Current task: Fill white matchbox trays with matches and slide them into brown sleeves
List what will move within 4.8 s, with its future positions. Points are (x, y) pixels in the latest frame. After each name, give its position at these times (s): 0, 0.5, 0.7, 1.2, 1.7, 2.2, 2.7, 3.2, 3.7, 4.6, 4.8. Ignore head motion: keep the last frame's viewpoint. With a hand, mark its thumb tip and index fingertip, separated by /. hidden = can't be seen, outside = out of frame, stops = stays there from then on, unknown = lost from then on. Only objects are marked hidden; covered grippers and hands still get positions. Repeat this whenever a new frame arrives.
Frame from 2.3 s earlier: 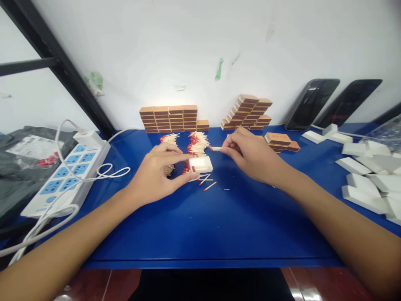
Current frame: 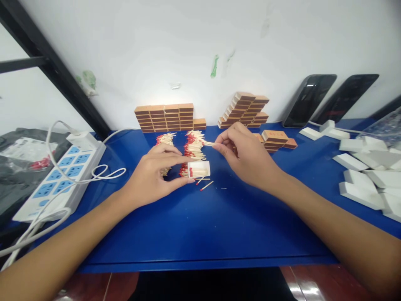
white matchbox tray: (199, 169) (199, 169) (199, 169) (199, 169) (198, 169) (198, 169) (197, 168) (197, 169) (197, 170) (192, 160) (192, 160)
small bunch of red-tipped matches: (208, 144) (208, 144) (208, 144) (207, 145) (194, 164) (194, 163) (196, 163) (197, 165) hidden hidden hidden
left hand: (193, 180)/(195, 160) (193, 180)/(195, 161) (193, 179)/(195, 161) (193, 179)/(195, 161) (194, 180)/(195, 162) (194, 179)/(195, 159) (193, 178)/(193, 160) (193, 179)/(194, 161) (194, 180)/(195, 162) (188, 170)/(186, 153) (187, 170)/(186, 154)
right hand: (216, 144)/(218, 148) (216, 144)/(217, 148) (216, 144)/(217, 149) (216, 145)/(217, 148) (200, 163)/(202, 167) (201, 165)/(201, 166) (205, 165)/(203, 166) (208, 165)/(205, 164) (205, 169)/(203, 170) (208, 185)/(208, 179) (208, 185)/(209, 185)

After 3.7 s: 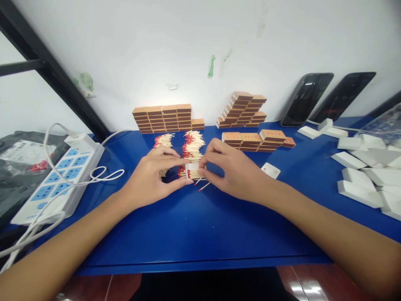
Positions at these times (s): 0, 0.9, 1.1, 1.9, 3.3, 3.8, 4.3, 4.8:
white matchbox tray: (195, 171) (190, 160) (190, 160) (190, 162) (185, 155) stops
small bunch of red-tipped matches: hidden (205, 187) (203, 185) (202, 182) (193, 180) (187, 185) (187, 185) (190, 187)
left hand: (192, 181)/(193, 162) (186, 171)/(183, 154) (185, 171)/(183, 155) (187, 172)/(185, 156) (183, 165)/(179, 150) stops
right hand: (203, 170)/(201, 171) (206, 185)/(206, 180) (206, 185)/(208, 185) (206, 179)/(209, 183) (200, 176)/(204, 179) (192, 183)/(192, 183) (192, 183)/(192, 183) (193, 181)/(196, 184)

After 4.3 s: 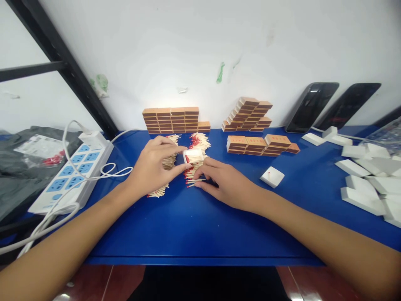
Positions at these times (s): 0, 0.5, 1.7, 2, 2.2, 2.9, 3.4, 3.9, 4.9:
white matchbox tray: (194, 156) (193, 156) (193, 158) (193, 158) (193, 158) (194, 160) (200, 168) stops
small bunch of red-tipped matches: (193, 184) (196, 187) (195, 195) (197, 202) (198, 201) (198, 197) (201, 164) stops
left hand: (190, 164)/(188, 151) (189, 165)/(187, 151) (189, 166)/(187, 152) (189, 167)/(187, 153) (189, 167)/(188, 152) (190, 168)/(189, 154) (198, 177)/(198, 161) stops
right hand: (198, 183)/(198, 183) (199, 180)/(201, 183) (202, 192)/(207, 198) (206, 200)/(210, 205) (204, 205)/(207, 201) (203, 193)/(208, 198) (210, 164)/(211, 166) stops

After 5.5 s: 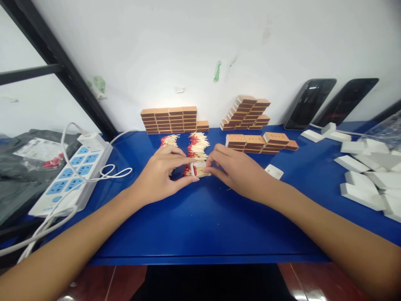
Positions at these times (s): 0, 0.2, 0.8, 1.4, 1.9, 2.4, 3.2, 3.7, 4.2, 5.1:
white matchbox tray: (200, 169) (199, 168) (191, 156) (192, 157) (191, 157) (193, 160) (200, 168) (200, 168) (200, 169) (191, 154)
small bunch of red-tipped matches: hidden hidden (194, 180) (201, 182) (198, 182) (201, 167) (200, 163) (200, 164) (199, 165) hidden
left hand: (197, 179)/(198, 162) (196, 177)/(196, 159) (188, 164)/(186, 150) (189, 166)/(187, 151) (189, 166)/(187, 151) (191, 170)/(189, 154) (197, 178)/(197, 160) (197, 177)/(197, 160) (197, 178)/(198, 161) (188, 162)/(185, 148)
right hand: (207, 168)/(210, 169) (206, 166)/(207, 167) (201, 178)/(203, 180) (209, 180)/(213, 185) (205, 179)/(207, 183) (209, 166)/(211, 168) (209, 163)/(209, 163) (208, 164)/(209, 164) (206, 164)/(209, 166) (199, 179)/(196, 178)

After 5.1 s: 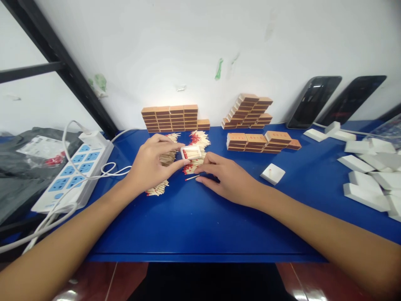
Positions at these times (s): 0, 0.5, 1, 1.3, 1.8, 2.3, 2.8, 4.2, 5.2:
white matchbox tray: (191, 153) (192, 153) (192, 154) (193, 155) (193, 156) (200, 165) (188, 149) (188, 151) (198, 163)
small bunch of red-tipped matches: (192, 177) (192, 176) (192, 181) (193, 182) (195, 179) (199, 162) hidden hidden hidden
small bunch of red-tipped matches: hidden hidden hidden hidden hidden hidden hidden (192, 177) (200, 158)
left hand: (188, 161)/(186, 147) (188, 161)/(186, 147) (189, 162)/(186, 148) (189, 164)/(187, 148) (189, 165)/(187, 150) (197, 175)/(197, 157) (186, 157)/(181, 142) (186, 159)/(183, 146) (195, 173)/(195, 157)
right hand: (199, 178)/(196, 176) (199, 178)/(196, 176) (198, 179)/(201, 181) (198, 181)/(201, 182) (200, 175)/(204, 177) (206, 161)/(206, 162) (203, 167)/(202, 167) (199, 174)/(200, 176) (208, 158)/(208, 159)

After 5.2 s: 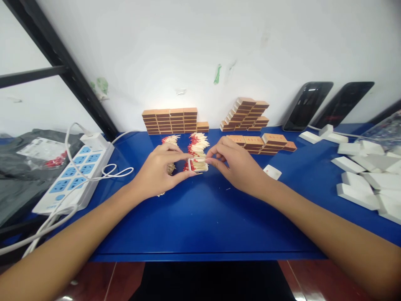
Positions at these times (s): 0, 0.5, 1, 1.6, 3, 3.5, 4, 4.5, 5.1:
white matchbox tray: (198, 165) (198, 165) (198, 165) (198, 165) (199, 166) (195, 159) (192, 154) stops
left hand: (195, 174)/(195, 158) (195, 174)/(195, 158) (195, 174)/(195, 158) (195, 174)/(195, 158) (195, 175)/(196, 158) (192, 168)/(189, 152) (188, 163)/(185, 148) stops
right hand: (208, 160)/(208, 160) (208, 160)/(208, 160) (209, 160)/(208, 160) (208, 160)/(208, 160) (208, 160)/(208, 161) (207, 160)/(208, 162) (200, 175)/(199, 176) (199, 177)/(199, 177) (198, 179)/(201, 180)

